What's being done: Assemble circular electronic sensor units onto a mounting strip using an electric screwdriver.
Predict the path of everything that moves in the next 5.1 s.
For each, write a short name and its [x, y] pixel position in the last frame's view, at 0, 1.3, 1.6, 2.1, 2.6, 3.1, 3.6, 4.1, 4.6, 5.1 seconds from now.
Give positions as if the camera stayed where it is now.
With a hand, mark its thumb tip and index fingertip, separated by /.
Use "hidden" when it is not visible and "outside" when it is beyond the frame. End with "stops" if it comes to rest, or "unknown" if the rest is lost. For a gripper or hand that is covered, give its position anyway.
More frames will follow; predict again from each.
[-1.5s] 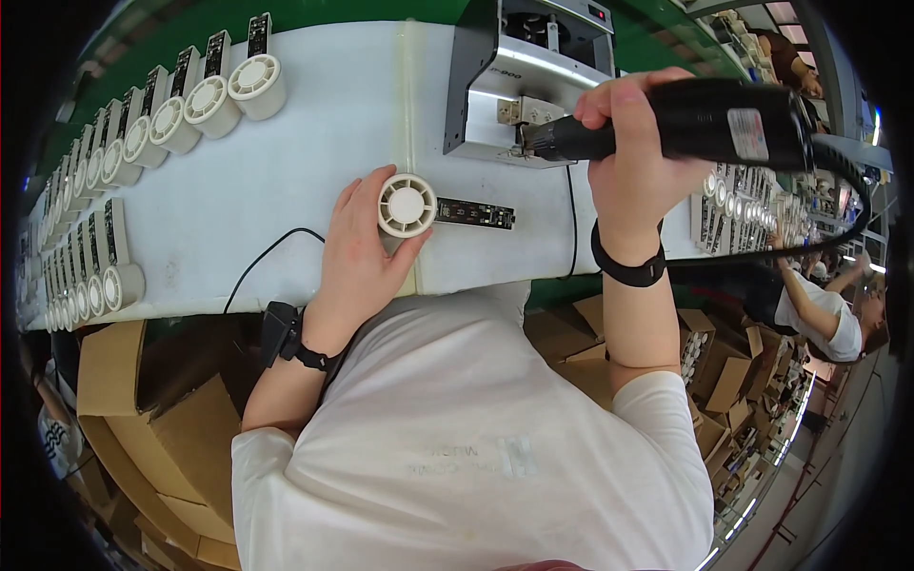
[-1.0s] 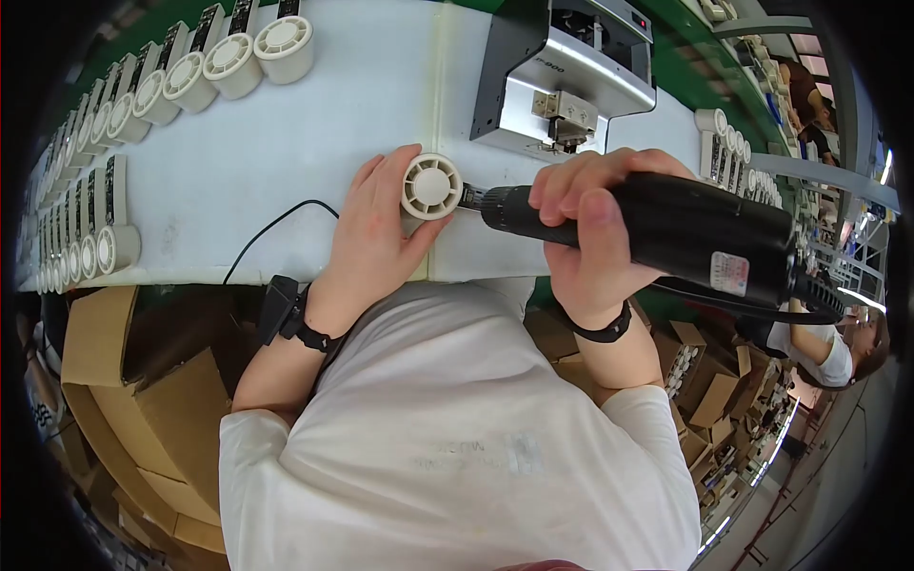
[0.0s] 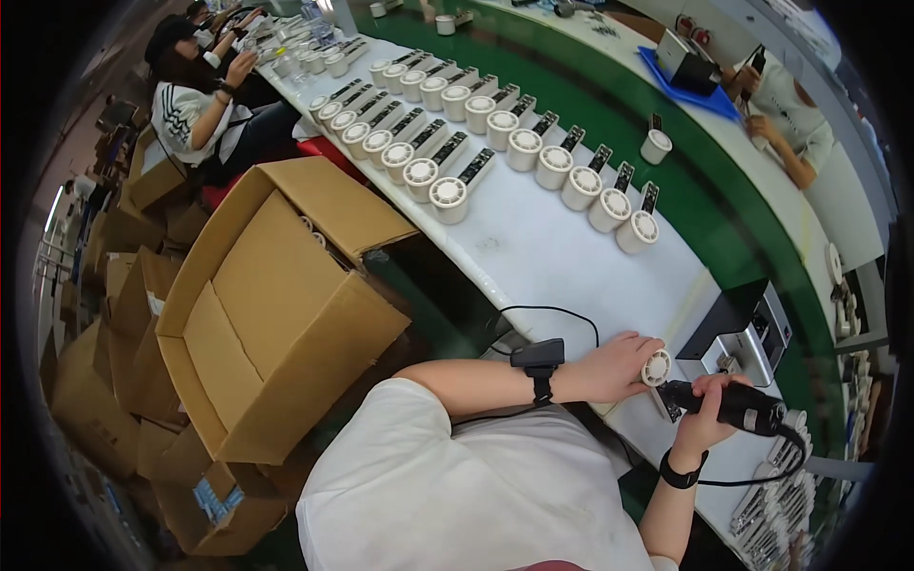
black electric screwdriver: [731, 404] [727, 503] [721, 500] [712, 534] [768, 481] [785, 401] [770, 422] [767, 424] [764, 420] [762, 414]
white circular unit with circuit-board handle: [660, 375] [717, 216] [719, 210] [719, 210] [719, 210] [719, 210] hidden hidden hidden hidden
white circular unit with circuit-board handle: hidden [754, 475] [754, 475] [739, 457] [608, 338] [649, 370] [652, 381] stops
left hand: [647, 386]/[666, 345] [764, 264]/[760, 234] [766, 463]/[785, 459] [738, 461]/[764, 450] [600, 348]/[627, 315] [652, 381]/[674, 371] [654, 384]/[666, 378] stops
right hand: [712, 381]/[731, 375] [737, 497]/[737, 496] [732, 489]/[732, 485] [719, 521]/[727, 514] [767, 463]/[779, 454] [778, 373]/[791, 373] [759, 396]/[775, 392] [761, 401]/[776, 397] [752, 394]/[768, 391] [747, 388]/[757, 390]

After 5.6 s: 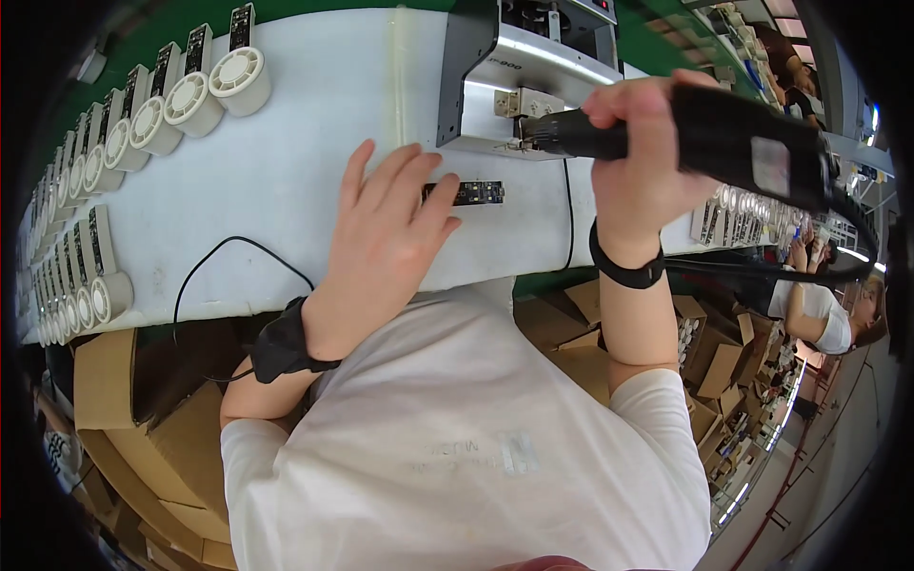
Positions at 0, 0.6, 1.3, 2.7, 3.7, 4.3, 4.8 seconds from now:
black electric screwdriver: [685, 136] [662, 208] [659, 210] [656, 207] [684, 138] [627, 152] [603, 129]
white circular unit with circuit-board handle: [431, 193] [408, 196] hidden [408, 196] [411, 199] [407, 191] hidden
left hand: [436, 224]/[442, 181] [406, 222]/[372, 158] unknown
right hand: [645, 91]/[680, 83] [623, 177]/[650, 151] [621, 182]/[651, 155] [612, 173]/[642, 155] [653, 93]/[683, 71] [535, 121]/[572, 79] [519, 106]/[546, 71]

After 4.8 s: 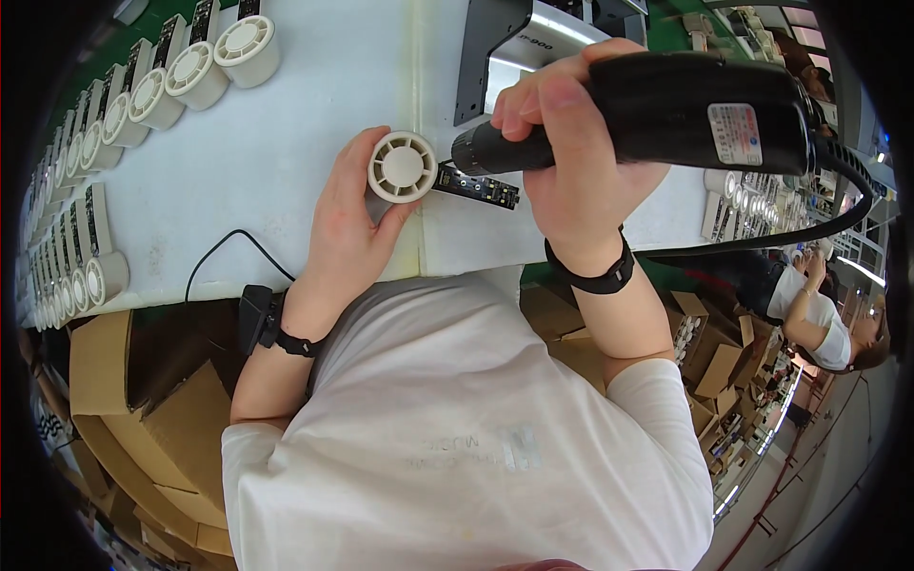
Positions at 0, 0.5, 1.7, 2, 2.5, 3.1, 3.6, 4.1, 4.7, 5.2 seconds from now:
black electric screwdriver: [643, 120] [639, 124] [724, 140] [723, 132] [660, 201] [637, 185] [619, 198] [606, 169] [717, 240] [677, 246]
right hand: [558, 88]/[586, 54] [552, 91]/[584, 60] [712, 94]/[736, 76] [688, 80]/[709, 66] [583, 166]/[633, 114] [550, 154]/[600, 97] [495, 163]/[531, 122] [517, 153]/[565, 102] [741, 231]/[745, 213] [675, 226]/[679, 211]

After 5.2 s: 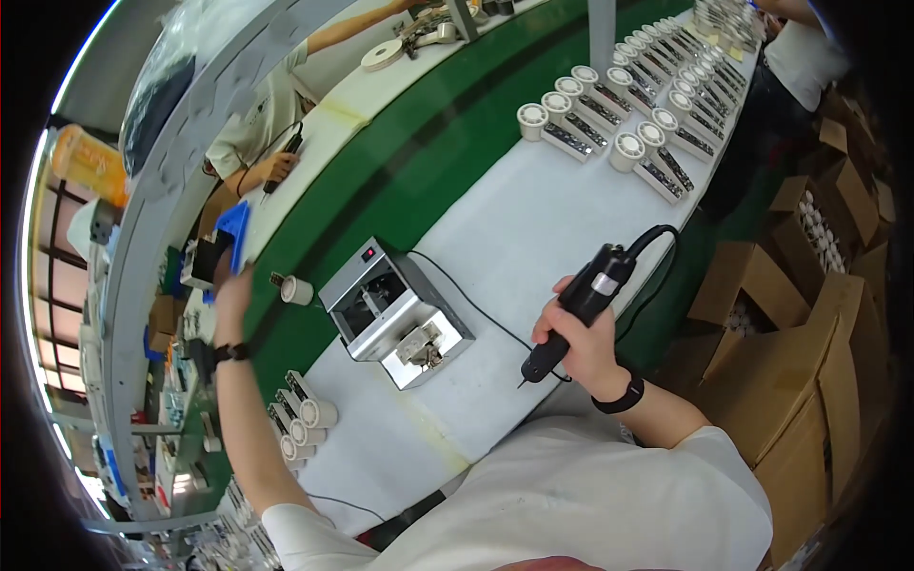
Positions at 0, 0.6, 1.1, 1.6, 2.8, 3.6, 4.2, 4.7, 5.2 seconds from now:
black electric screwdriver: [578, 311] [650, 313] [667, 359] [473, 353] [437, 363] [427, 373] [388, 342] [458, 393] [456, 382]
white circular unit with circuit-board handle: [231, 408] [232, 446] stops
white circular unit with circuit-board handle: [637, 160] [639, 158] [610, 226] [392, 509] [398, 439] [402, 436] stops
left hand: [242, 290]/[223, 279] [601, 169]/[600, 127] [584, 226]/[562, 187] [412, 512]/[378, 494] [431, 435]/[384, 424] stops
right hand: [551, 311]/[553, 287] [631, 312]/[632, 283] [644, 366]/[643, 326] [443, 369]/[433, 325] [414, 367]/[407, 336] [408, 380]/[401, 361] [375, 355]/[365, 329] [439, 389]/[427, 360] [436, 382]/[429, 353]

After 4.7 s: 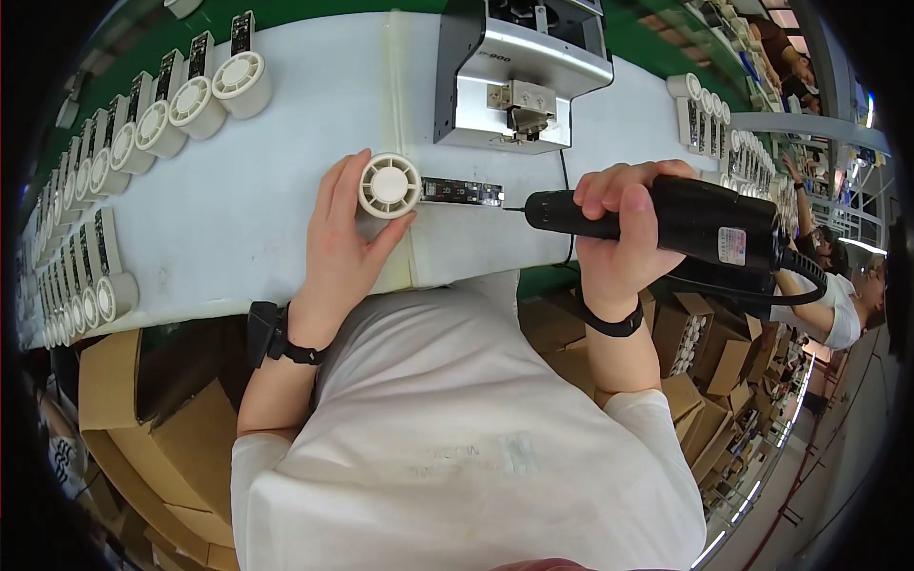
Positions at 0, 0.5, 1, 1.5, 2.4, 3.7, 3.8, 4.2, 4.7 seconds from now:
black electric screwdriver: [660, 218] [648, 204] [644, 208] [632, 215] [658, 144] [591, 274] [590, 274] [606, 159] [589, 134]
right hand: [628, 190]/[659, 159] [615, 178]/[643, 149] [609, 183]/[639, 155] [582, 181]/[615, 159] [601, 98]/[636, 70] [529, 260]/[596, 148] [518, 253]/[594, 154] [538, 118]/[588, 87] [493, 106]/[535, 69]

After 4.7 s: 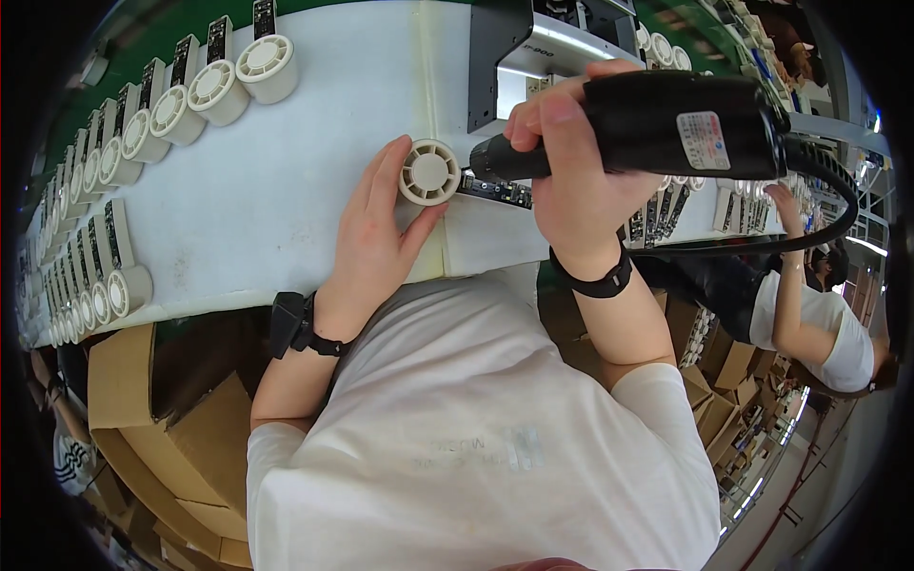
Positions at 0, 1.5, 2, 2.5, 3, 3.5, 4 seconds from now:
black electric screwdriver: [638, 131] [712, 137] [653, 185] [630, 186] [605, 195] [724, 256] [679, 256]
white circular unit with circuit-board handle: [446, 177] [454, 183] [450, 180] [446, 177] [458, 190] outside outside
right hand: [548, 98]/[588, 66] [678, 97]/[697, 75] [565, 157]/[605, 107] [532, 162]/[572, 124] [537, 175]/[582, 130] [737, 246]/[746, 203] [656, 239]/[678, 211]

